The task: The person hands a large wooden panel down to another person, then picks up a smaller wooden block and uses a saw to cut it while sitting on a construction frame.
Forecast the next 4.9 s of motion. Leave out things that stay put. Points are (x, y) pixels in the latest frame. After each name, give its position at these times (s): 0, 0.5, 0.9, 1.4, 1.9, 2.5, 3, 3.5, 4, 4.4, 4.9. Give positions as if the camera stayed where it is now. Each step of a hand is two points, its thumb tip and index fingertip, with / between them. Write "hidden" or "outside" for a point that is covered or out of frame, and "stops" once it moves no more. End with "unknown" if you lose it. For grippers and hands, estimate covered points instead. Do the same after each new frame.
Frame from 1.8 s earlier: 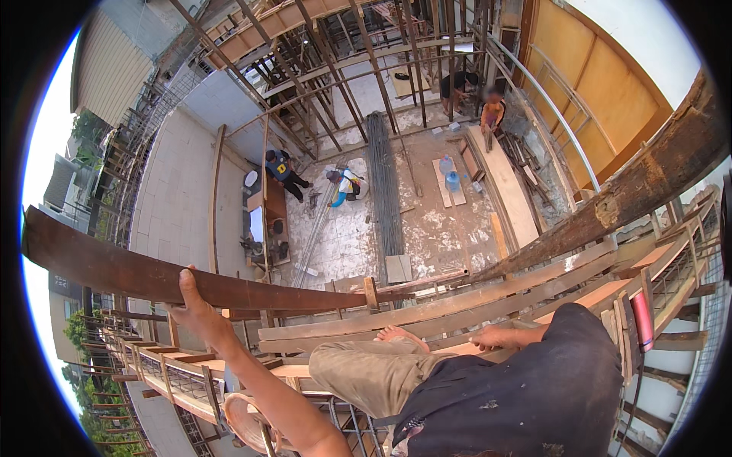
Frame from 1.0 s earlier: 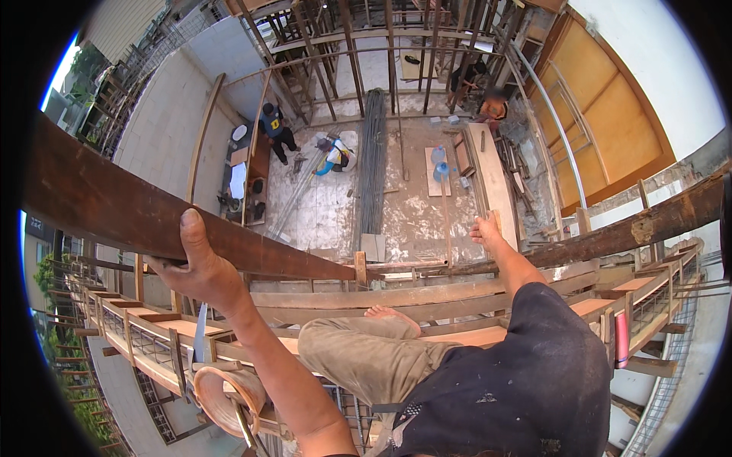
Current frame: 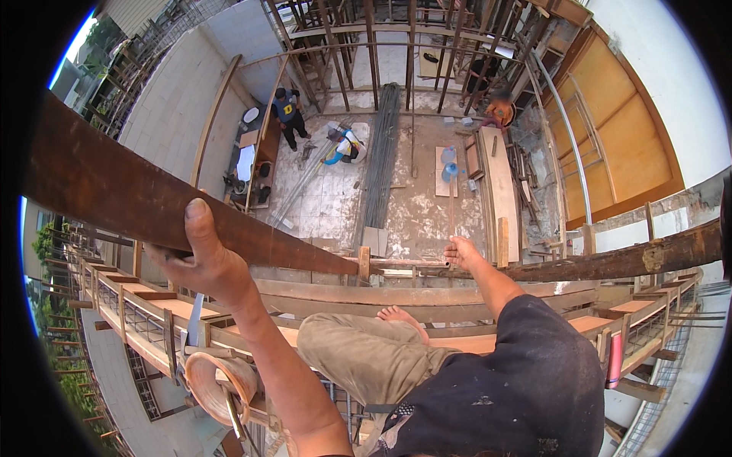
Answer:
short weathered wooden block: hidden hidden hidden hidden hidden hidden hidden (414, 184) (414, 184) (397, 185) (402, 244)
left hand: (189, 199)/(160, 200) (194, 198)/(160, 199) (196, 199)/(161, 199) (378, 283)/(365, 264) (375, 271)/(374, 261) (366, 268)/(372, 259) (365, 268)/(370, 261) (366, 271)/(370, 265) (372, 271)/(372, 266) (371, 246)/(372, 247) (427, 266)/(412, 250)
right hand: (450, 237)/(447, 238) (459, 232)/(455, 235) (462, 225)/(458, 228) (462, 217)/(456, 221) (459, 214)/(452, 218) (463, 215)/(456, 218) (462, 219)/(457, 222) (463, 225)/(457, 228) (466, 228)/(460, 231) (432, 200)/(439, 155) (434, 289)/(434, 244)

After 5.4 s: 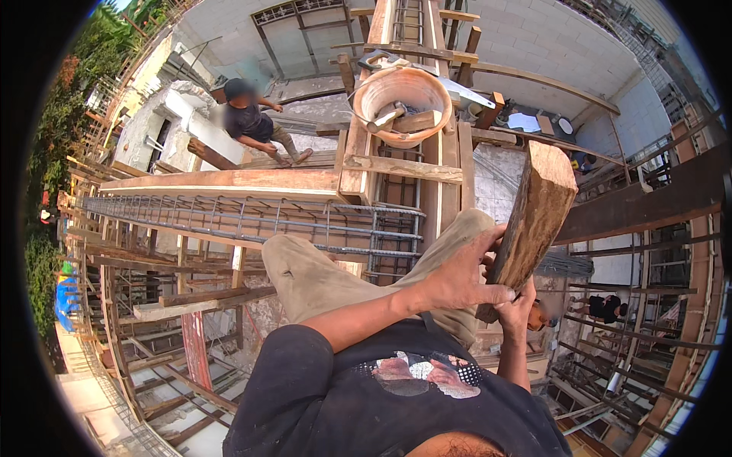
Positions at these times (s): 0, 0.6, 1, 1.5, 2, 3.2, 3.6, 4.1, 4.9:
short weathered wooden block: (526, 226) (366, 176) (412, 188) (376, 242) (360, 249) (349, 243) (351, 240) (365, 231) (422, 208)
left hand: (511, 300)/(510, 232) (364, 213)/(320, 177) (396, 234)/(355, 189) (350, 223)/(365, 216) (342, 223)/(361, 216) (335, 222)/(358, 218) (338, 221)/(359, 215) (345, 219)/(362, 216) (388, 262)/(374, 228)
right hand: (491, 299)/(509, 254) (336, 253)/(374, 147) (388, 201)/(411, 154) (366, 289)/(348, 252) (346, 288)/(332, 255) (350, 263)/(325, 236) (339, 264)/(325, 233) (348, 261)/(347, 215) (459, 168)/(462, 174)

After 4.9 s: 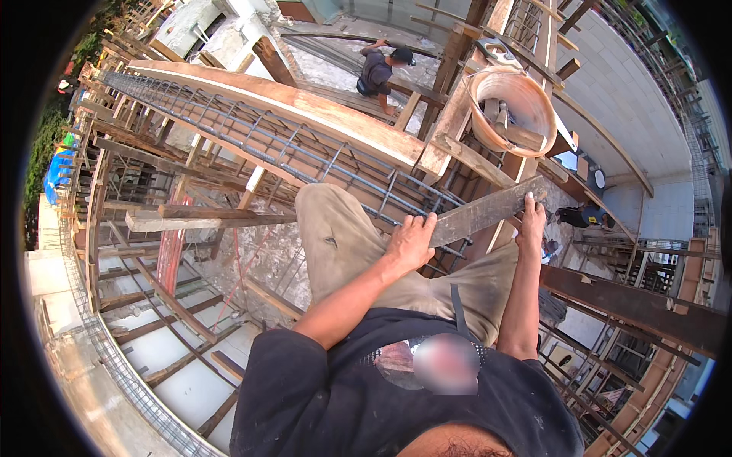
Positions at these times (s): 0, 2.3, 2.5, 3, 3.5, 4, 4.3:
long wooden formwork panel: (292, 105) (225, 76) (245, 80) (240, 78) (270, 46) (233, 104) (233, 104)
left hand: (429, 252)/(430, 213) (319, 99)/(315, 100) (339, 104)/(333, 104) (362, 110)/(356, 128) (335, 105)/(328, 116) (446, 201)/(442, 181) (463, 230)/(468, 193)
right hand: (527, 192)/(524, 197) (347, 122)/(364, 131) (352, 117)/(366, 123) (369, 125)/(380, 138) (344, 124)/(355, 112) (492, 235)/(491, 229) (503, 245)/(506, 236)

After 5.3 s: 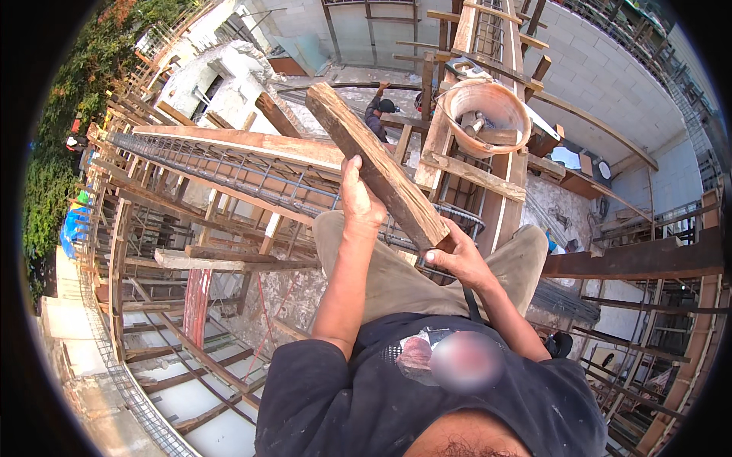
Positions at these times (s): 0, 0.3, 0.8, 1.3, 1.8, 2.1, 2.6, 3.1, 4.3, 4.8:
short weathered wooden block: (380, 169) (368, 166) (340, 124) (394, 130) (415, 160) (417, 168) (420, 169) (415, 169) (407, 174) (408, 175)
left hand: (358, 158)/(369, 146) (350, 154)/(348, 142) (342, 126)/(328, 121) (391, 139)/(388, 123) (406, 171)/(404, 153) (411, 179)/(408, 161) (425, 171)/(417, 152) (410, 169)/(413, 155) (401, 174)/(408, 163) (403, 175)/(408, 166)
right hand: (427, 255)/(428, 215) (423, 241)/(420, 215) (462, 223)/(465, 211) (502, 246)/(511, 232) stops

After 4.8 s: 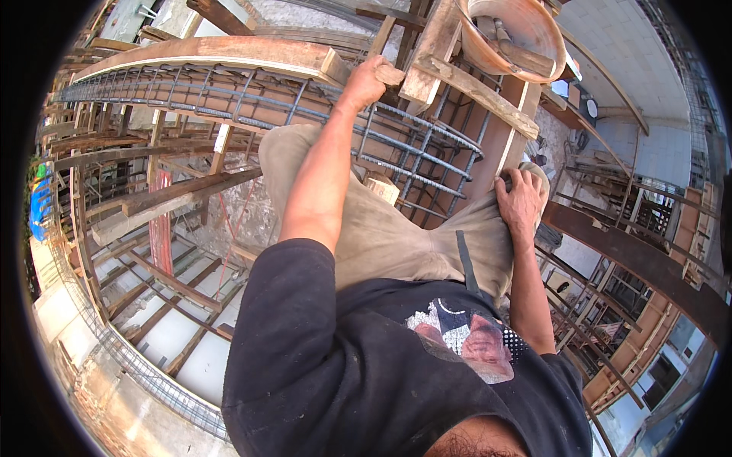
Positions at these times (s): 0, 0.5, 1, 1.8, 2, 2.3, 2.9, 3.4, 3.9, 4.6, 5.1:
short weathered wooden block: (388, 78) (390, 80) (399, 82) (385, 83) (380, 80) (373, 76) (377, 82) (389, 87) (399, 86) (391, 87) (375, 41)
left hand: (382, 78)/(389, 67) (380, 80)/(388, 66) (393, 92)/(402, 72) (379, 94)/(386, 68) (381, 99)/(382, 66) (378, 96)/(376, 63) (379, 97)/(378, 71) (386, 98)/(387, 75) (389, 98)/(392, 73) (384, 97)/(388, 73) (373, 55)/(360, 7)
right hand: (500, 180)/(509, 172) (499, 179)/(509, 170) (503, 177)/(513, 171) (492, 178)/(504, 169) (489, 174)/(499, 169) (437, 135)/(431, 129) (392, 101)/(385, 98) (404, 98)/(398, 108) (408, 99)/(403, 109) (399, 98)/(396, 107) (399, 53)/(404, 56)

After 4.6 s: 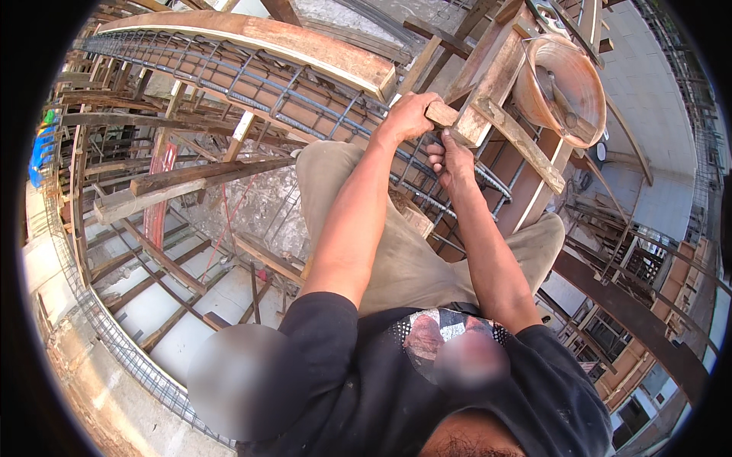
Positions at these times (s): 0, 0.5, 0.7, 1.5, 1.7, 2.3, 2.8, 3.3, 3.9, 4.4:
short weathered wooden block: (439, 117) (459, 81) (508, 80) (461, 156) (458, 140) (463, 129) (363, 126) (370, 132) (361, 143) (353, 152)
wooden-handled hammer: hidden hidden hidden hidden hidden hidden hidden (563, 82) (603, 99) (557, 120)
left hand: (433, 126)/(441, 102) (461, 99)/(458, 44) (525, 95)/(507, 4) (588, 83)/outside (567, 103)/(507, 25) (537, 108)/(499, 81) (396, 106)/(379, 84) (401, 128)/(383, 114) (408, 127)/(379, 117) (408, 132)/(383, 124)
right hand: (444, 129)/(438, 136) (479, 101)/(474, 99) (546, 96)/(517, 71) (425, 213)/(428, 130) (403, 187)/(422, 126) (397, 190)/(415, 125) (635, 157)/(630, 145) (570, 82)/(574, 89) (613, 97)/(614, 96) (570, 81)/(569, 79)

